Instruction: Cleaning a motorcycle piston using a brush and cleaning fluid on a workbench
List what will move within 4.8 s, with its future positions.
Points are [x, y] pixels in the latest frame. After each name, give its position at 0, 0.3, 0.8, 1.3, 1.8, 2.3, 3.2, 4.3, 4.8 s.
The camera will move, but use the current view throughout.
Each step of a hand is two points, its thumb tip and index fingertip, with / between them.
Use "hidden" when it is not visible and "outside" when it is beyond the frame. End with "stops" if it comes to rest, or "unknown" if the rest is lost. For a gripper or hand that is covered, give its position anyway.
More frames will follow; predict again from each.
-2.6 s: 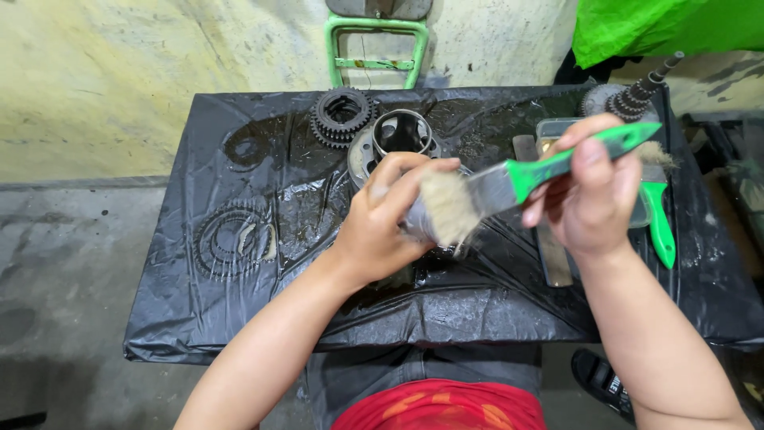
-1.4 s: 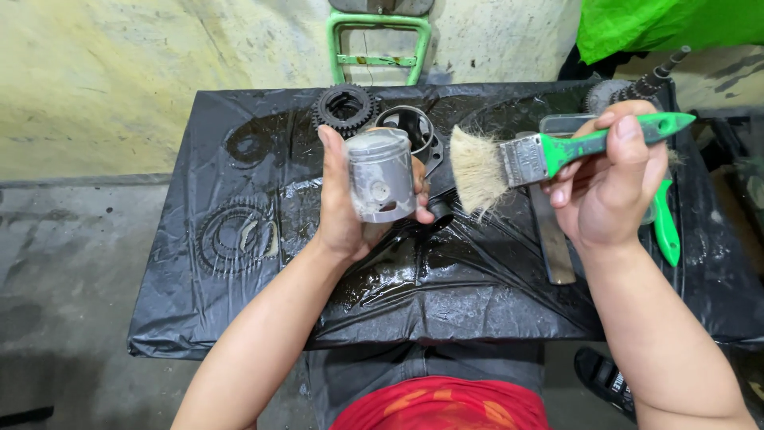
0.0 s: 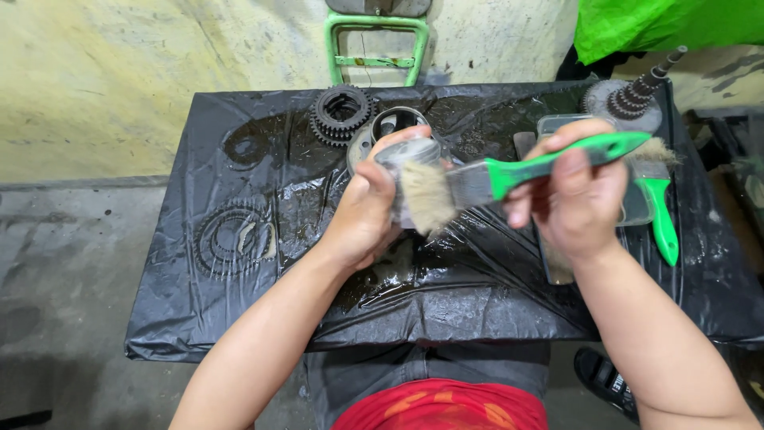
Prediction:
silver metal piston: [409, 177] [418, 179] [417, 187] [422, 191] [427, 196] [403, 197] [427, 202] [407, 200] [409, 198]
green-handled paintbrush: [516, 176] [520, 171] [511, 192] [522, 175] [548, 157] [559, 154] [532, 195] [574, 149] [543, 172]
left hand: [366, 168]/[428, 135] [383, 157]/[423, 130] [379, 166]/[428, 140] [377, 158]/[435, 140] [381, 168]/[434, 142] [421, 190]/[416, 153] [452, 225]/[436, 169] [365, 218]/[427, 155] [384, 187]/[425, 155]
right hand: [567, 153]/[555, 150] [574, 151]/[559, 146] [554, 166]/[546, 163] [569, 146]/[560, 147] [602, 135]/[586, 137] [616, 126]/[601, 129] [574, 171]/[575, 166] [633, 120]/[606, 126] [604, 135]/[576, 139]

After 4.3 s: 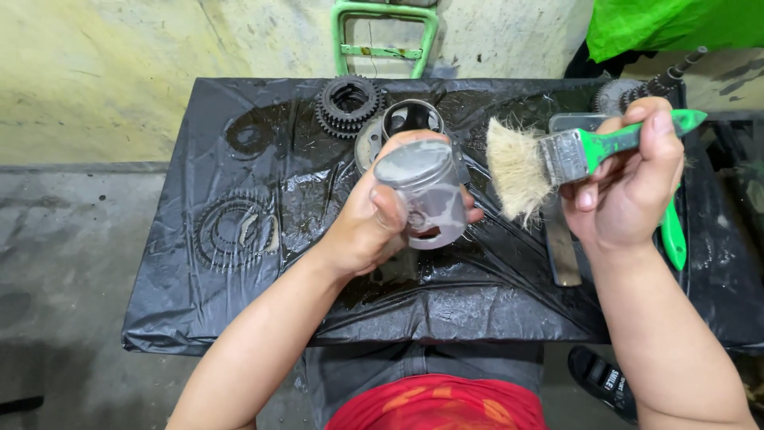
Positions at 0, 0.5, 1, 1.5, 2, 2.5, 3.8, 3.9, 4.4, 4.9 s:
silver metal piston: [424, 193] [423, 192] [431, 174] [433, 186] [429, 191] [435, 201] [423, 192] [422, 188] [415, 193] [416, 191]
green-handled paintbrush: [594, 147] [561, 170] [568, 153] [563, 161] [581, 152] [541, 175] [538, 164] [514, 193] [528, 179] [544, 167]
left hand: [382, 210]/[444, 147] [400, 179]/[439, 147] [435, 198]/[436, 120] [418, 170]/[439, 128] [420, 206]/[437, 132] [443, 225]/[452, 143] [433, 196]/[421, 145] [443, 199]/[427, 146] [429, 195]/[422, 148] [433, 195]/[419, 146]
right hand: [659, 119]/[629, 124] [630, 133]/[598, 136] [642, 123]/[604, 127] [628, 138]/[607, 136] [649, 128]/[620, 131] [589, 143]/[578, 143] [587, 164]/[577, 149] [553, 193]/[538, 177] [580, 185]/[556, 172] [599, 155]/[571, 153]

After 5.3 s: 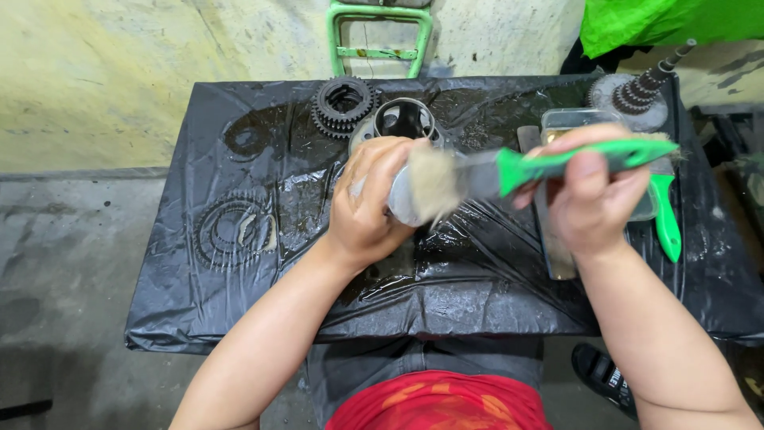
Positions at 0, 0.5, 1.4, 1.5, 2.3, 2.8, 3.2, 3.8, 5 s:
silver metal piston: [411, 191] [396, 181] [409, 189] [409, 189] [417, 187] [394, 182] [400, 175] [384, 175] [382, 180]
green-handled paintbrush: [528, 168] [565, 141] [541, 167] [528, 176] [517, 187] [540, 162] [550, 150] [512, 170] [533, 163]
left hand: [431, 198]/[415, 146] [435, 188]/[409, 145] [438, 203]/[422, 151] [438, 197]/[423, 146] [442, 203]/[427, 149] [438, 209]/[413, 147] [368, 185]/[415, 139] [320, 137]/[404, 125] [313, 140]/[403, 141]
right hand: [578, 151]/[557, 151] [625, 130]/[598, 131] [594, 146]/[570, 148] [573, 162]/[554, 159] [557, 170]/[542, 169] [595, 143]/[569, 144] [607, 130]/[580, 136] [561, 174]/[539, 158] [586, 158]/[561, 154]

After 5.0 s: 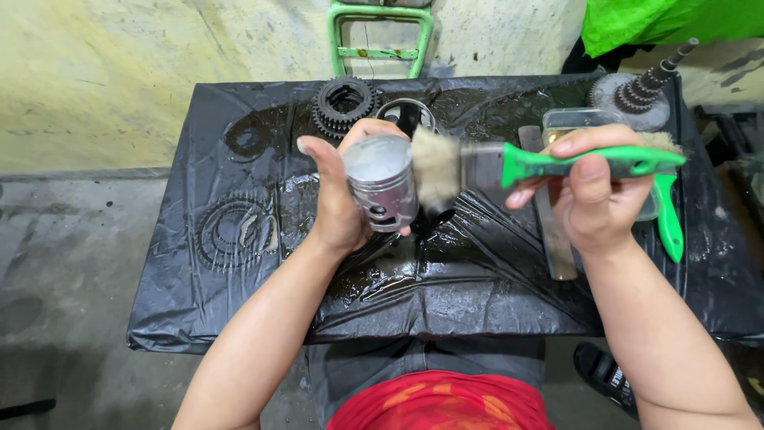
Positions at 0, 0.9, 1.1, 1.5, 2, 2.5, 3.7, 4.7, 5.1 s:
silver metal piston: [382, 182] [387, 167] [387, 169] [403, 171] [403, 172] [404, 175] [423, 198] [416, 196] [403, 190]
green-handled paintbrush: [534, 164] [502, 196] [525, 174] [540, 161] [545, 160] [562, 143] [519, 189] [560, 147] [531, 172]
left hand: [312, 142]/[403, 142] [347, 170]/[396, 124] [345, 168]/[394, 119] [361, 156]/[402, 118] [363, 159]/[404, 120] [441, 207]/[412, 128] [430, 190]/[435, 160] [457, 223]/[425, 144] [359, 173]/[426, 125]
right hand: [586, 159]/[561, 155] [547, 199]/[518, 187] [570, 175]/[552, 162] [591, 148]/[573, 146] [594, 147]/[576, 141] [623, 128]/[596, 130] [562, 174]/[542, 171] [613, 120]/[607, 116] [583, 160]/[572, 149]

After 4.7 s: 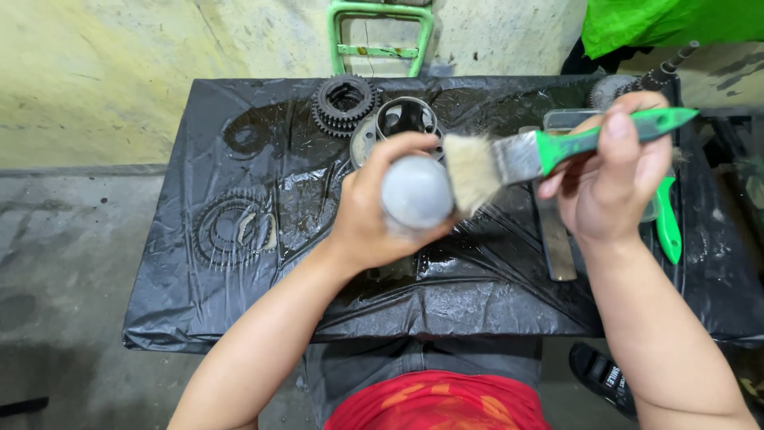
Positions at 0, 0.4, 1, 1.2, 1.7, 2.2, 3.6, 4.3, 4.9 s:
silver metal piston: [417, 195] [405, 188] [383, 165] [383, 166] [376, 162] [383, 163] [378, 163] [368, 151] [359, 148]
green-handled paintbrush: [562, 147] [533, 171] [513, 169] [514, 165] [504, 182] [518, 155] [507, 176] [488, 203] [478, 206]
left hand: [458, 222]/[426, 142] [361, 171]/[427, 123] [346, 142]/[382, 110] [350, 145]/[381, 111] [343, 162]/[370, 102] [356, 165]/[385, 102] [355, 149]/[381, 103] [343, 147]/[361, 101] [330, 147]/[345, 101]
right hand: [616, 120]/[610, 116] [586, 160]/[574, 149] [560, 210]/[544, 183] [550, 182]/[535, 149] [537, 194]/[508, 176] [540, 159]/[520, 146] [535, 184]/[511, 170] [510, 216]/[491, 198] [490, 224]/[484, 211]

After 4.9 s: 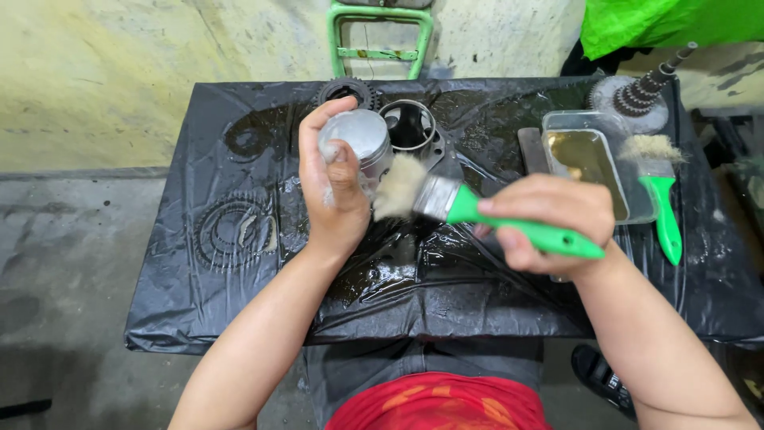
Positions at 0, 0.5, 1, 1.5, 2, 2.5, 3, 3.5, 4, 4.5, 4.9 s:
silver metal piston: [359, 153] [358, 155] [370, 161] [374, 149] [379, 158] [363, 150] [353, 159] [345, 154] [357, 155] stops
green-handled paintbrush: [477, 210] [492, 183] [494, 209] [507, 189] [511, 176] [483, 206] [477, 217] [478, 190] [480, 197] [476, 215] [471, 207]
left hand: [330, 152]/[346, 106] [321, 155]/[342, 107] [328, 144]/[353, 129] [377, 171]/[357, 126] [356, 149]/[387, 111] [300, 149]/[364, 98] [287, 147]/[335, 121] [277, 134]/[325, 114] [305, 139]/[343, 117] [323, 144]/[354, 121] [321, 139]/[349, 117]
right hand: [489, 228]/[483, 215] [512, 203]/[496, 187] [522, 220]/[503, 203] [536, 202]/[511, 185] [539, 188]/[519, 169] [504, 222]/[488, 206] [498, 236]/[481, 216] [495, 206]/[479, 190] [506, 220]/[489, 197] [500, 243]/[479, 215] [498, 236]/[482, 206]

